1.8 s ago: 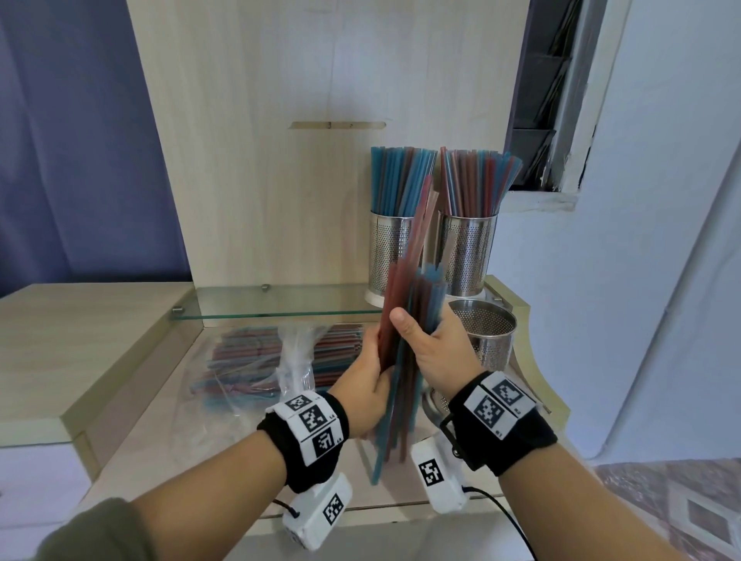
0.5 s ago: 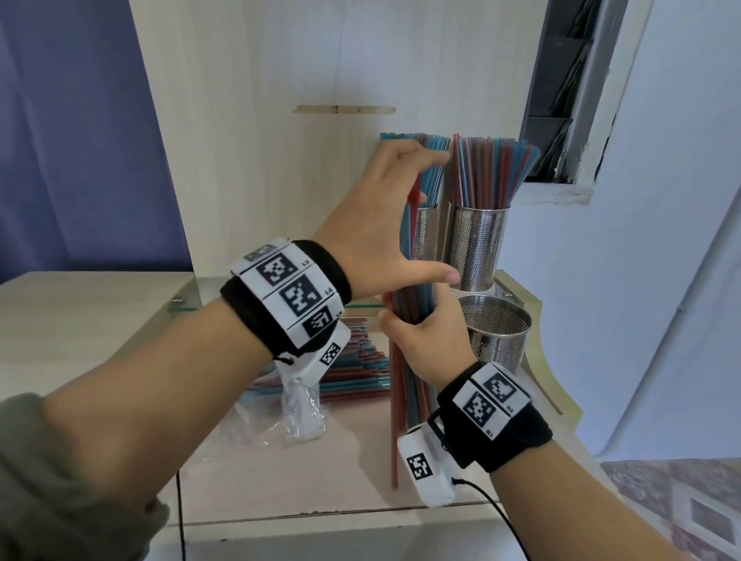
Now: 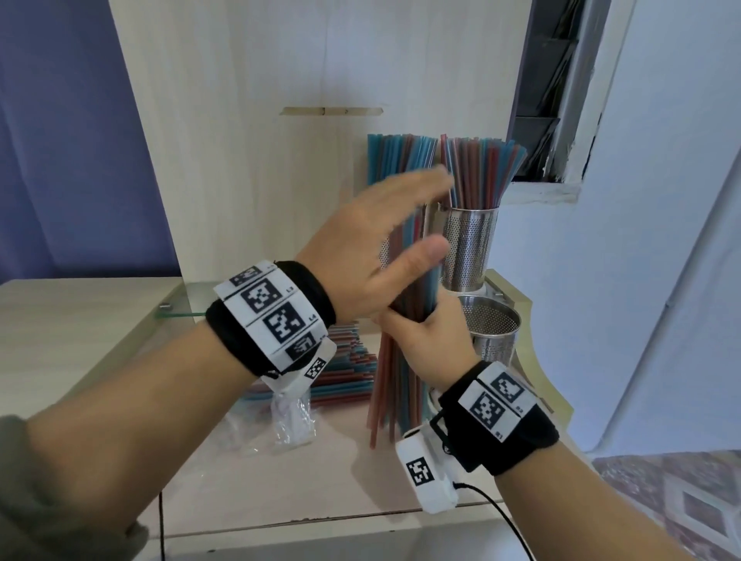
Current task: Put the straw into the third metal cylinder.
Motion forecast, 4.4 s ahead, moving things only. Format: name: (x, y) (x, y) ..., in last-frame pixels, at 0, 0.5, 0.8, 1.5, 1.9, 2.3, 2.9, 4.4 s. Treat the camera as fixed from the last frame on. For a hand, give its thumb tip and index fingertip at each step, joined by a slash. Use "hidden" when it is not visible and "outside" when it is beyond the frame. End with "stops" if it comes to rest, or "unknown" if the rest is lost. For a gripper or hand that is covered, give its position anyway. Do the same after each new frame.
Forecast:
bundle of red and blue straws: (408, 324) (605, 151) (542, 245) (484, 293) (477, 288) stops
bundle of red and blue straws: hidden hidden hidden hidden hidden hidden (340, 386) (358, 287)
left hand: (447, 232)/(443, 169) (466, 356)/(454, 281) (492, 359)/(458, 288) (492, 367)/(454, 295) (455, 390)/(425, 287) (357, 397)/(356, 352) (347, 402)/(344, 377) (387, 256)/(392, 258)
right hand: (378, 306)/(387, 299) (585, 100)/(600, 84) (505, 232)/(507, 230) (451, 284)/(450, 281) (471, 331)/(479, 293) (458, 360)/(477, 299) (467, 362)/(485, 300) (363, 375)/(392, 283)

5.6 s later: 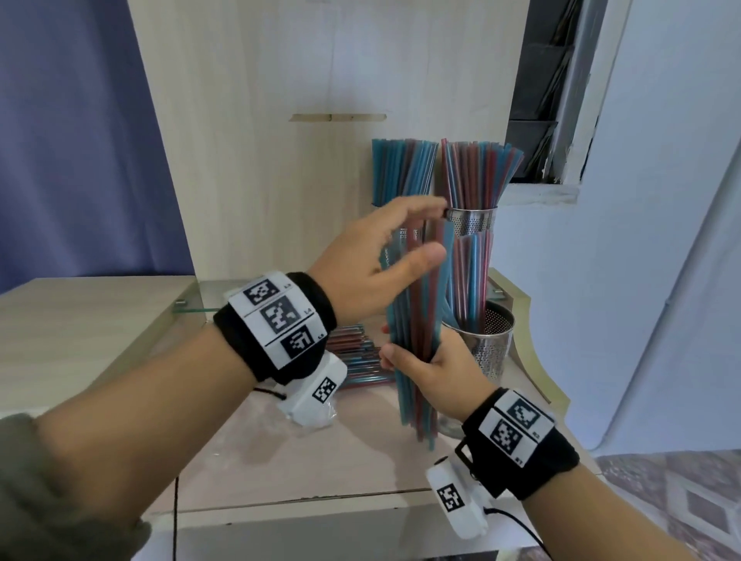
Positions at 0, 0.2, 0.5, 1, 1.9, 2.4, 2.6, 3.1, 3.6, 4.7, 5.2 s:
bundle of red and blue straws: (417, 324) (447, 333) (455, 330) (461, 330) (428, 327) (418, 318) (406, 318) (398, 320) (395, 325) (458, 343) (612, 198)
small bunch of red and blue straws: hidden hidden hidden (345, 376) (329, 248) (378, 312) hidden hidden hidden hidden hidden
left hand: (438, 239)/(442, 196) (387, 299)/(382, 286) (361, 392)/(356, 348) (348, 384)/(339, 374) (359, 282)/(364, 281) (384, 347)/(393, 322) (380, 358)/(393, 329) (365, 370)/(376, 326) (422, 286)/(409, 237) (413, 273)/(387, 224) (492, 353)/(450, 274)
right hand: (384, 343)/(387, 332) (414, 339)/(412, 332) (421, 333)/(418, 329) (432, 337)/(428, 332) (398, 335)/(398, 327) (379, 325)/(383, 307) (368, 328)/(378, 311) (371, 329)/(374, 317) (371, 348)/(384, 352) (410, 327)/(414, 323) (563, 164)/(576, 162)

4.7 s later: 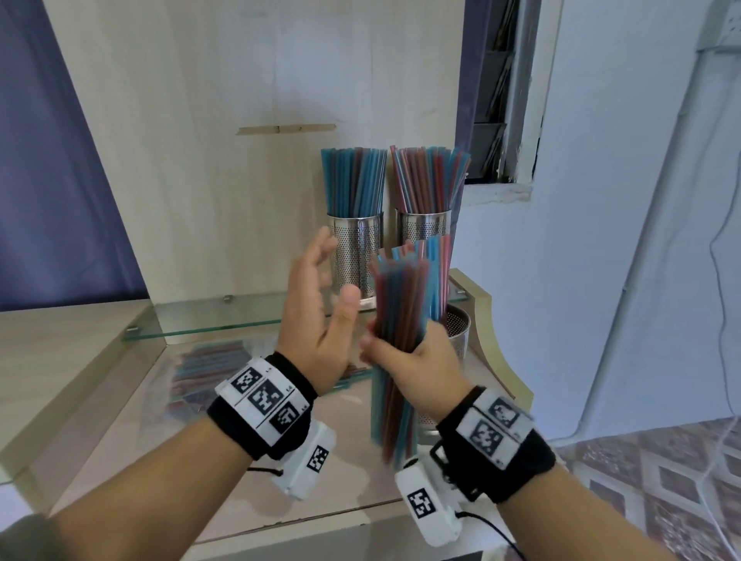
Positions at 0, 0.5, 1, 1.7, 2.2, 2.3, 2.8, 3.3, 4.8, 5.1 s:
bundle of red and blue straws: (398, 353) (536, 197) (466, 263) (427, 286) stops
bundle of red and blue straws: hidden hidden hidden hidden hidden hidden hidden (299, 373) (331, 291) (376, 326)
left hand: (354, 284)/(330, 235) (447, 356)/(404, 280) (447, 360)/(406, 282) (439, 367)/(388, 288) (411, 386)/(378, 279) (369, 378)/(341, 296) (315, 401)/(310, 346) (316, 389)/(311, 362) (352, 256)/(363, 259) (330, 312)/(325, 304)
right hand: (361, 337)/(365, 334) (495, 166)/(507, 164) (423, 264)/(428, 257) (381, 307)/(459, 226) (415, 340)/(434, 283) (417, 369)/(430, 297) (411, 362)/(436, 300) (420, 360)/(442, 299) (300, 341)/(315, 333) (343, 352)/(349, 348)

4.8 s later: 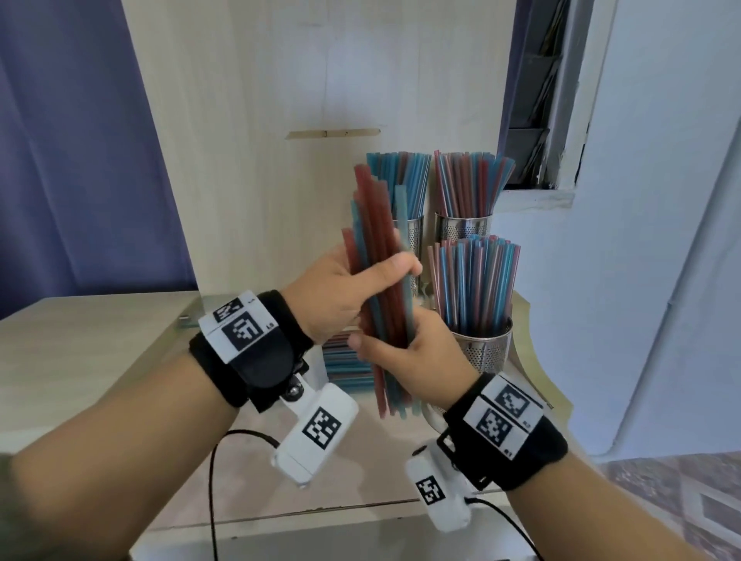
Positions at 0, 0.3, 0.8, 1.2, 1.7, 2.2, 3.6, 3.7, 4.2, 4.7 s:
bundle of red and blue straws: (384, 289) (420, 326) (440, 338) (445, 339) (422, 332) (425, 320) (422, 348) (473, 312) (522, 239) (481, 287)
small bunch of mostly blue straws: hidden hidden hidden (349, 350) (306, 203) (365, 327) hidden hidden hidden hidden
left hand: (410, 257)/(418, 260) (374, 311)/(367, 302) (360, 390)/(361, 355) (358, 356)/(350, 352) (328, 235)/(331, 239) (377, 345)/(383, 341) (376, 245)/(388, 211) (395, 270)/(391, 233) (497, 361)/(453, 280) (495, 362)/(434, 284)
right hand: (351, 336)/(364, 329) (387, 349)/(393, 346) (408, 358)/(412, 358) (413, 358)/(414, 360) (388, 350)/(394, 350) (385, 338)/(391, 324) (389, 354)/(393, 341) (430, 317)/(434, 296) (484, 243)/(490, 234) (472, 262)/(510, 224)

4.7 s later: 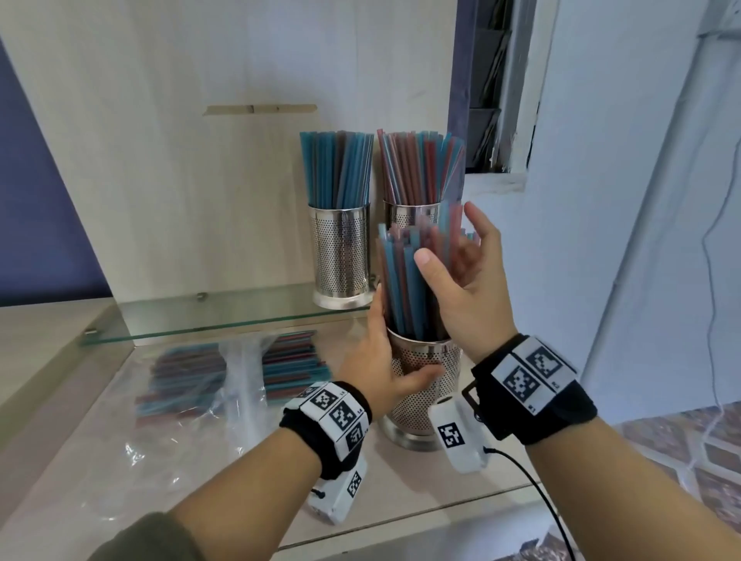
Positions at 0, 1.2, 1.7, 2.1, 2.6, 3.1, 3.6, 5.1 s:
bundle of mostly blue straws: hidden hidden (273, 388) (264, 346) (261, 283) (199, 238) (278, 359) (354, 366)
left hand: (446, 366)/(379, 281) (277, 416)/(281, 353) (290, 398)/(279, 374) (297, 348)/(292, 330) (285, 284)/(283, 287) (225, 221)/(236, 242) (301, 321)/(306, 349) (277, 375)/(269, 348)
right hand: (417, 257)/(458, 212) (400, 362)/(440, 303) (398, 356)/(437, 299) (398, 356)/(437, 299) (399, 357)/(436, 299) (399, 356)/(436, 299) (400, 328)/(456, 248) (324, 300)/(334, 311)

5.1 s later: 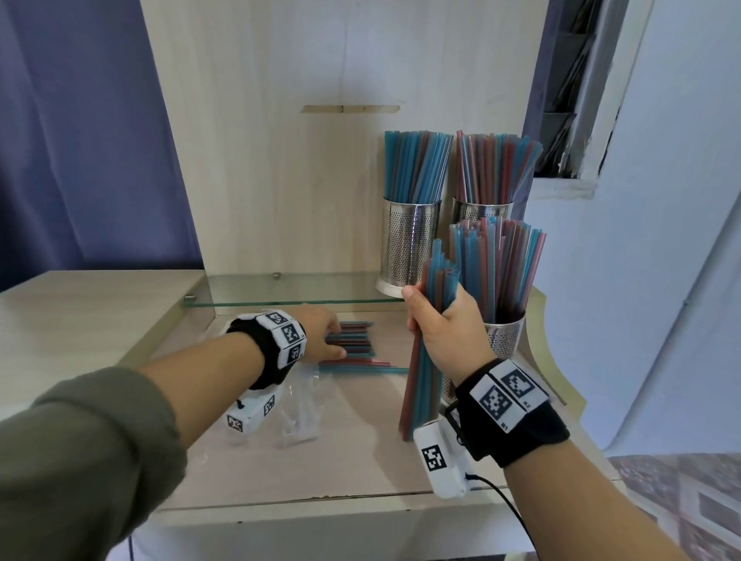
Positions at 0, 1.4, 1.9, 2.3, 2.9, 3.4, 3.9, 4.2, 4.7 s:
bundle of mostly blue straws: (428, 345) (440, 345) (435, 346) (411, 341) (396, 340) (410, 329) (415, 338) (558, 241) (588, 205)
small bunch of red and blue straws: hidden (300, 228) (368, 337) hidden hidden hidden hidden hidden hidden
left hand: (346, 350)/(338, 327) (324, 220)/(341, 232) (389, 324)/(386, 335) (402, 349)/(411, 316) (378, 369)/(379, 307) (385, 208)/(386, 149) (424, 237)/(443, 224) (432, 302)/(419, 250) (506, 345)/(443, 252)
right hand: (406, 283)/(413, 294) (420, 284)/(425, 294) (407, 288)/(418, 290) (389, 303)/(402, 283) (377, 303)/(383, 288) (379, 288)/(391, 279) (381, 308)/(392, 303) (529, 185)/(543, 173) (582, 149)/(589, 148)

